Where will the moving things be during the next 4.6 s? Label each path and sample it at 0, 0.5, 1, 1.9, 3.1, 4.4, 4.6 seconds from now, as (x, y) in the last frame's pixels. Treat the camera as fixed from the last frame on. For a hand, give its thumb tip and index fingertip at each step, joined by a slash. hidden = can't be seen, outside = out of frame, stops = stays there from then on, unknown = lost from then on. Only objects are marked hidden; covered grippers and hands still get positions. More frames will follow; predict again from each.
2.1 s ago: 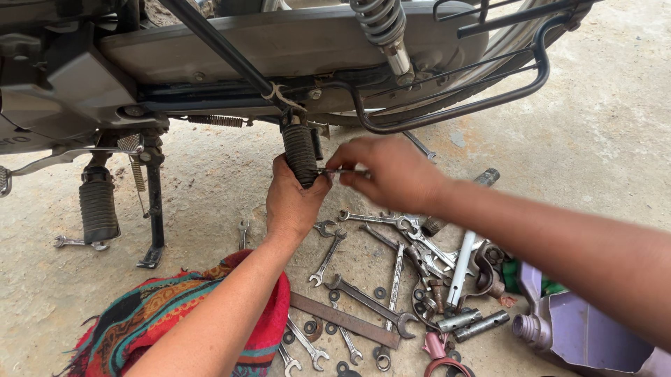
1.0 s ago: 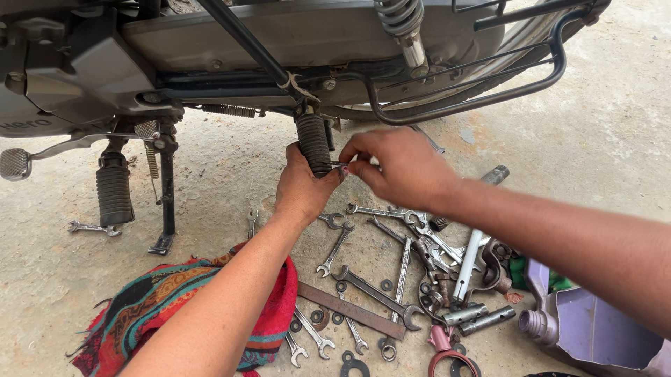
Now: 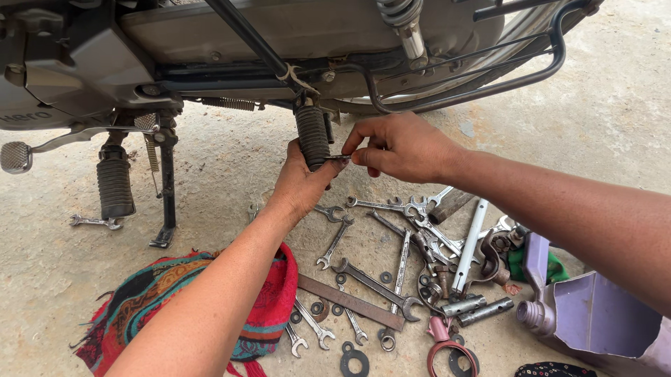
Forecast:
thin metal hand tool: (344, 157) (340, 157) (341, 159) hidden (340, 162) (338, 141) (339, 148)
left hand: (344, 161)/(315, 146) (338, 165)/(310, 145) (332, 166)/(305, 145) (348, 183)/(315, 156) (314, 143)/(323, 154) (312, 148)/(325, 158) (313, 148)/(324, 161)
right hand: (354, 156)/(352, 153) (353, 157)/(348, 151) (349, 157)/(346, 162) (333, 155)/(332, 149) (353, 162)/(351, 159) (301, 63)/(317, 64) (317, 134)/(325, 127)

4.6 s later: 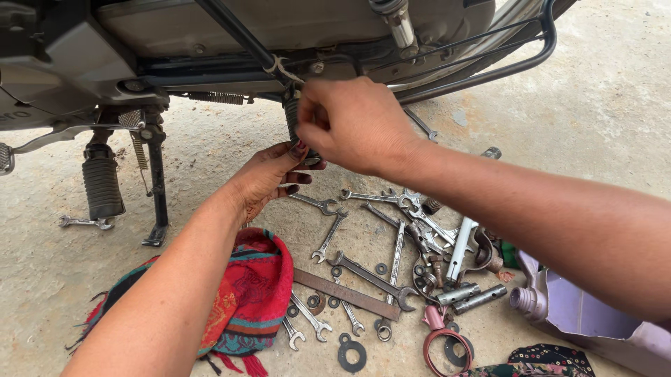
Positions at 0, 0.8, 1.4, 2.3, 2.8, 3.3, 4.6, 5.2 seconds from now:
thin metal hand tool: (331, 140) (334, 166) (326, 148) (321, 148) (314, 148) (322, 161) (325, 154) (313, 154)
left hand: (305, 141)/(316, 154) (304, 142)/(314, 155) (305, 137)/(315, 151) (304, 131)/(319, 148) (310, 125)/(316, 132) (318, 136)/(310, 141) (290, 106)/(305, 128) (305, 104)/(321, 120)
right hand: (307, 125)/(316, 119) (342, 171)/(347, 168) (336, 143)/(336, 144) (329, 142)/(331, 141) (326, 158)/(330, 150) (333, 157)/(332, 150) (339, 151)/(334, 143) (325, 148)/(321, 146)

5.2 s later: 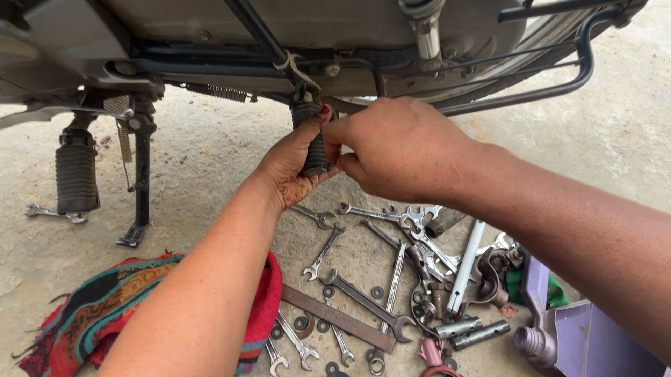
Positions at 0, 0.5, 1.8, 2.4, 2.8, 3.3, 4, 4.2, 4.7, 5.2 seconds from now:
thin metal hand tool: (332, 167) hidden hidden (337, 126) (268, 144) (177, 168) (264, 160) (291, 157) (335, 130) (316, 159)
left hand: (324, 109)/(336, 127) (332, 125)/(332, 137) (329, 133)/(332, 144) (333, 123)/(334, 141) (322, 135)/(329, 142) (313, 118)/(322, 135) (302, 128)/(318, 151) (301, 125)/(320, 151) (302, 124)/(319, 159) (297, 131)/(314, 157)
right hand: (347, 161)/(341, 158) (339, 159)/(335, 154) (321, 153)/(320, 142) (329, 161)/(339, 143) (311, 151)/(310, 133) (195, 169)/(175, 168) (250, 96)/(201, 81) (270, 66)/(235, 57) (330, 36)/(314, 40) (334, 162)/(325, 148)

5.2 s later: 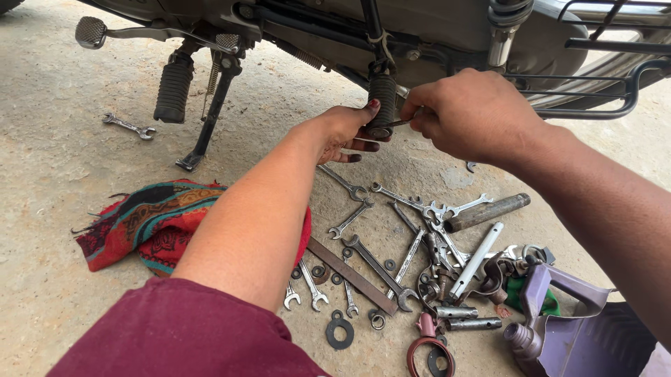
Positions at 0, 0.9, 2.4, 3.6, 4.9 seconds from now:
thin metal hand tool: (403, 123) (400, 125) hidden (418, 147) (427, 139)
left hand: (380, 101)/(385, 128) (381, 103)/(396, 131) (388, 114)/(391, 142) (407, 124)/(396, 131) (414, 94)/(405, 107)
right hand: (418, 127)/(410, 116) (411, 126)/(404, 119) (399, 134)/(400, 126) (435, 156)/(433, 154) (449, 150)/(434, 156)

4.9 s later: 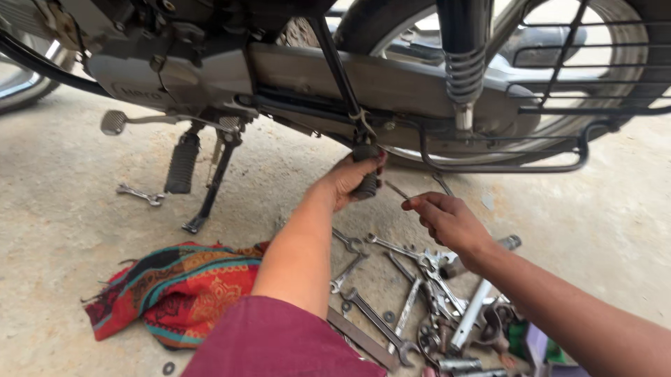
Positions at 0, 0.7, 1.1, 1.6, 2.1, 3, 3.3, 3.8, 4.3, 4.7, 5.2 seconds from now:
thin metal hand tool: (399, 193) (393, 187) (379, 196) (390, 185) (388, 183) (390, 173) (391, 169) (391, 175) (384, 176) (403, 176) (387, 178)
left hand: (386, 155)/(381, 164) (361, 143)/(379, 169) (355, 143)/(376, 163) (358, 144)/(378, 169) (357, 143)/(377, 169) (350, 145)/(374, 170) (354, 146)/(378, 166) (355, 144)/(377, 168) (352, 144)/(373, 167) (358, 143)/(353, 170) (364, 147)/(367, 172)
right hand: (419, 202)/(408, 207) (401, 191)/(400, 186) (385, 203)/(381, 198) (401, 190)/(397, 194) (397, 187)/(399, 183) (385, 186)/(379, 190) (400, 176)/(400, 174) (401, 178)/(402, 174) (395, 181)/(394, 178) (417, 178)/(416, 177) (399, 184)/(400, 181)

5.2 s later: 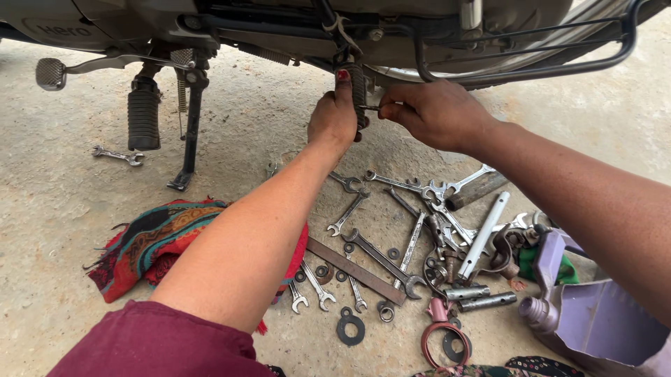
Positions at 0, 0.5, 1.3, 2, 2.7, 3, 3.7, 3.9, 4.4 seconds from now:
thin metal hand tool: (372, 108) (434, 138) (365, 99) (432, 131) (368, 102) (416, 127) (410, 119) (408, 117) (364, 103)
left hand: (343, 74)/(353, 106) (361, 69)/(343, 96) (378, 117)/(368, 116) (372, 121)/(337, 99) (371, 122)/(336, 100) (372, 122)/(338, 100) (373, 123)/(333, 98) stops
right hand: (386, 113)/(388, 111) (445, 139)/(445, 143) (379, 101)/(383, 99) (444, 137)/(448, 138) (399, 110)/(387, 105) (423, 131)/(419, 126) (413, 118)/(403, 117) (419, 128)/(414, 123) (378, 107)/(370, 100)

